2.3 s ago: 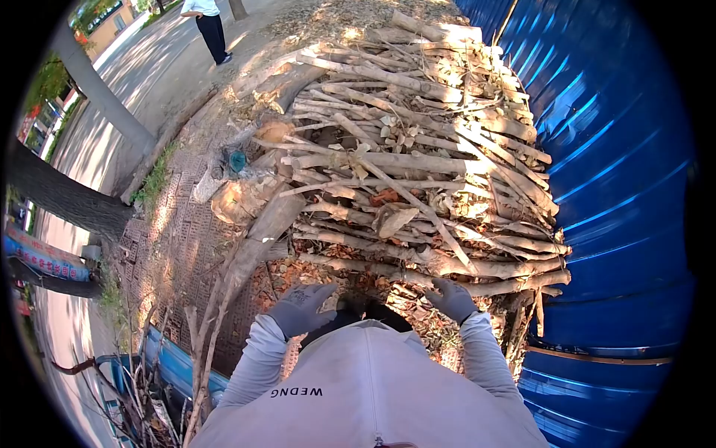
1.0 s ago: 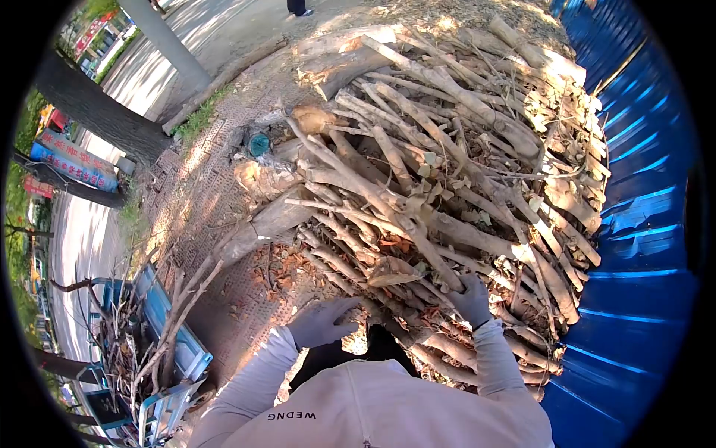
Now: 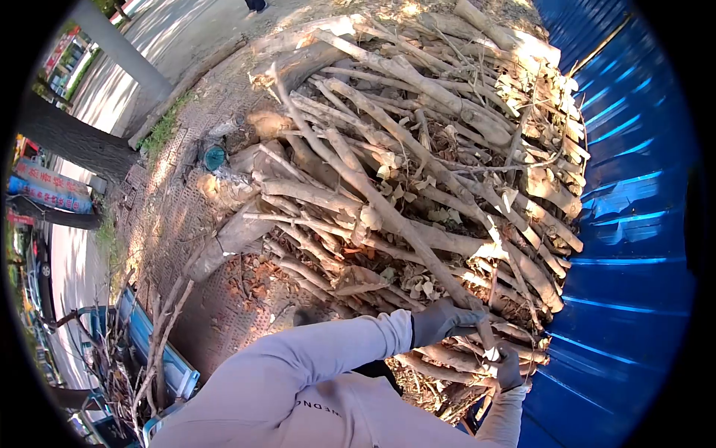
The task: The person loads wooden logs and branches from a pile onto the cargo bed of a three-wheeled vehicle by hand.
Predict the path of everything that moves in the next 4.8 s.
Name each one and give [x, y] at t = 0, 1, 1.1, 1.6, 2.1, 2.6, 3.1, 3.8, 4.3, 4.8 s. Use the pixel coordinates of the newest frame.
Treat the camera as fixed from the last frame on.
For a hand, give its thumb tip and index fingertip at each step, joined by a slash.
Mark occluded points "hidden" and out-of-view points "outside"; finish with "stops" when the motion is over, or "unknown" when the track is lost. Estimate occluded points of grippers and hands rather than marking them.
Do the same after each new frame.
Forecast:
long thin curved branch: [388, 213] [181, 283] [166, 298] [146, 401] outside outside [116, 447] [87, 413] hidden hidden
medium knobby branch: [409, 143] [391, 136] [386, 141] [230, 265] [113, 331] [105, 356] [81, 378] [85, 356] stops
left hand: [480, 312]/[486, 309] [278, 328]/[272, 314] [270, 333]/[266, 317] [220, 415]/[242, 398] outside [124, 438]/[122, 430] [117, 430]/[116, 425] [90, 423]/[86, 412] [103, 429]/[90, 413] [120, 439]/[109, 429]
right hand: [483, 361]/[490, 350] [466, 215]/[475, 210] [465, 222]/[474, 218] [383, 357]/[398, 350] [194, 418]/[193, 410] [122, 383]/[116, 369] [78, 385]/[72, 374] [101, 416]/[96, 408] unknown

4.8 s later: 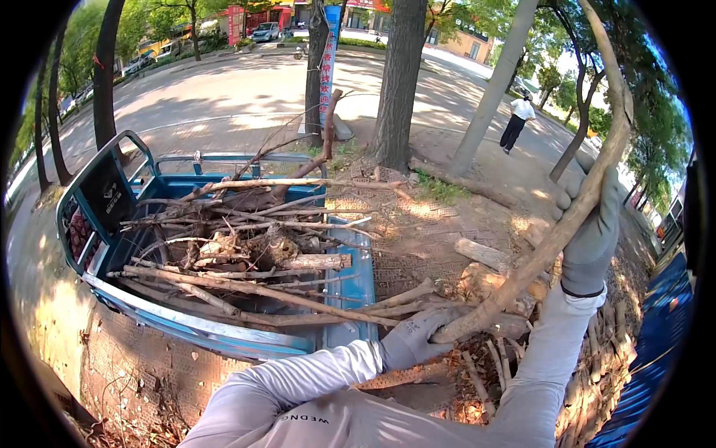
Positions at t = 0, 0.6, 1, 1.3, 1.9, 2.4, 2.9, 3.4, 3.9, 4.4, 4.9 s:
long thin curved branch: [576, 213] [571, 240] [541, 289] [401, 220] [237, 122] [299, 202] stops
long bent log: hidden hidden hidden hidden hidden hidden [498, 439] [498, 439] [498, 439] [498, 439] outside
left hand: [452, 348]/[451, 317] [470, 383]/[470, 358] [415, 306]/[443, 276] [299, 280]/[294, 243] [183, 349]/[177, 332] [205, 338]/[205, 318] [328, 352]/[345, 338] [454, 424]/[472, 414] [517, 400]/[528, 397] [550, 366]/[550, 364] [511, 385]/[509, 382]
right hand: [613, 175]/[579, 161] [575, 251]/[563, 247] [639, 267]/[630, 246] [552, 261]/[544, 240] [213, 135]/[211, 132] [328, 304]/[329, 297] [395, 429]/[401, 429] outside outside outside outside

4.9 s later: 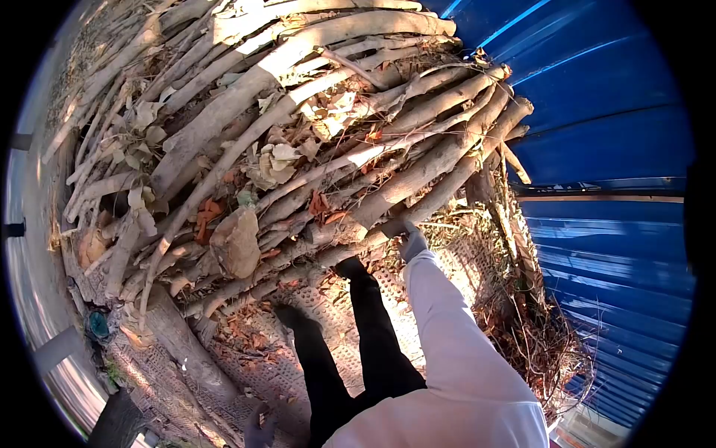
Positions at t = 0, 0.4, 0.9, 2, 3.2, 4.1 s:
long bent log: [394, 226] [413, 215] [412, 220] hidden outside outside
left hand: [278, 420]/[267, 403] [309, 395]/[302, 380] [332, 415]/[315, 404] outside unknown

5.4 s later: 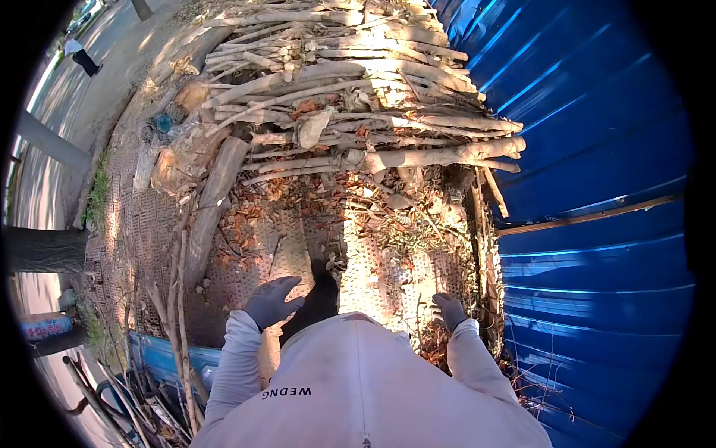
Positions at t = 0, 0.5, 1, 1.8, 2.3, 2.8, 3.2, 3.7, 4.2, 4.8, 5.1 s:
thick tapered log: [397, 159] [397, 159] [392, 160] [421, 162] [375, 185] [207, 216] [115, 399] outside outside outside [196, 397]
left hand: [303, 303]/[297, 279] [302, 252]/[292, 237] [348, 264]/[334, 267] [375, 224]/[356, 219] [354, 283]/[295, 261] [300, 380]/[231, 370] outside outside outside outside outside
right hand: [434, 297]/[432, 295] [440, 203]/[433, 210] [429, 152]/[420, 153] [507, 157]/[491, 153] [523, 150]/[492, 131] outside/[134, 424] outside outside outside outside [331, 394]/[336, 382]

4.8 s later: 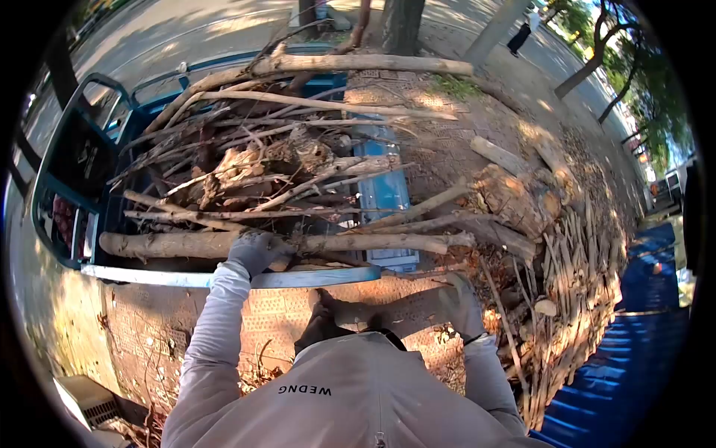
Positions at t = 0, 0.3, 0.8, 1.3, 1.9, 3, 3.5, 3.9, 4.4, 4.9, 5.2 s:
thick tapered log: [263, 244] [327, 199] stops
small wood chunk: [545, 307] [545, 307] [545, 307] [545, 307] [540, 306] hidden hidden [467, 280] stops
bunch of long branches: [522, 358] [522, 358] [522, 358] [522, 358] [522, 358] [509, 360] [529, 365] [526, 367] [525, 368] [535, 362] [545, 382]
left hand: [284, 251]/[271, 239] [401, 278]/[398, 256] [507, 354]/[513, 337] [523, 331]/[519, 318] [550, 313]/[554, 300] [528, 319]/[537, 311] [542, 344]/[549, 338] [544, 349]/[545, 344] [540, 350]/[538, 346] [549, 347]/[550, 346] [562, 372]/[563, 370]
right hand: [443, 293]/[451, 274] [445, 376]/[446, 375] [451, 411]/[449, 409] [483, 407]/[479, 406] [504, 390]/[500, 391] [516, 362]/[513, 360] [531, 363]/[527, 365] [524, 361]/[526, 362] [530, 373]/[530, 366] [543, 374]/[543, 369] [544, 398]/[544, 400]

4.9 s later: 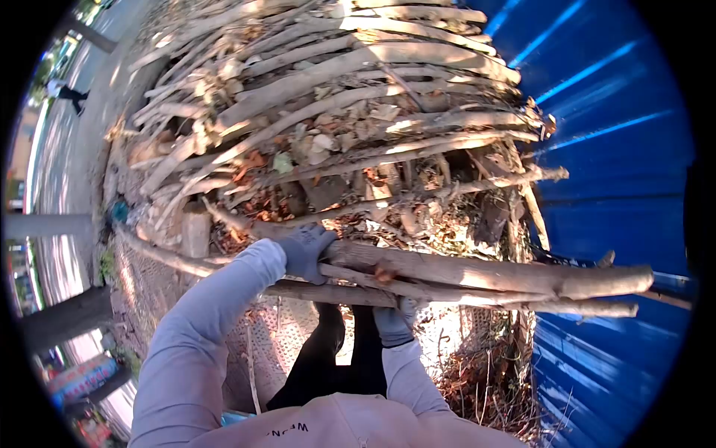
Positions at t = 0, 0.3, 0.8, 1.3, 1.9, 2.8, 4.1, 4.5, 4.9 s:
bunch of long branches: [375, 274] [425, 313] [442, 384] outside [111, 421] outside outside stops
left hand: [327, 282]/[338, 235] [376, 373]/[397, 300] outside/[401, 441] outside outside outside outside outside outside
right hand: [403, 299]/[393, 279] [469, 341]/[483, 315] [490, 427]/[524, 416] unknown

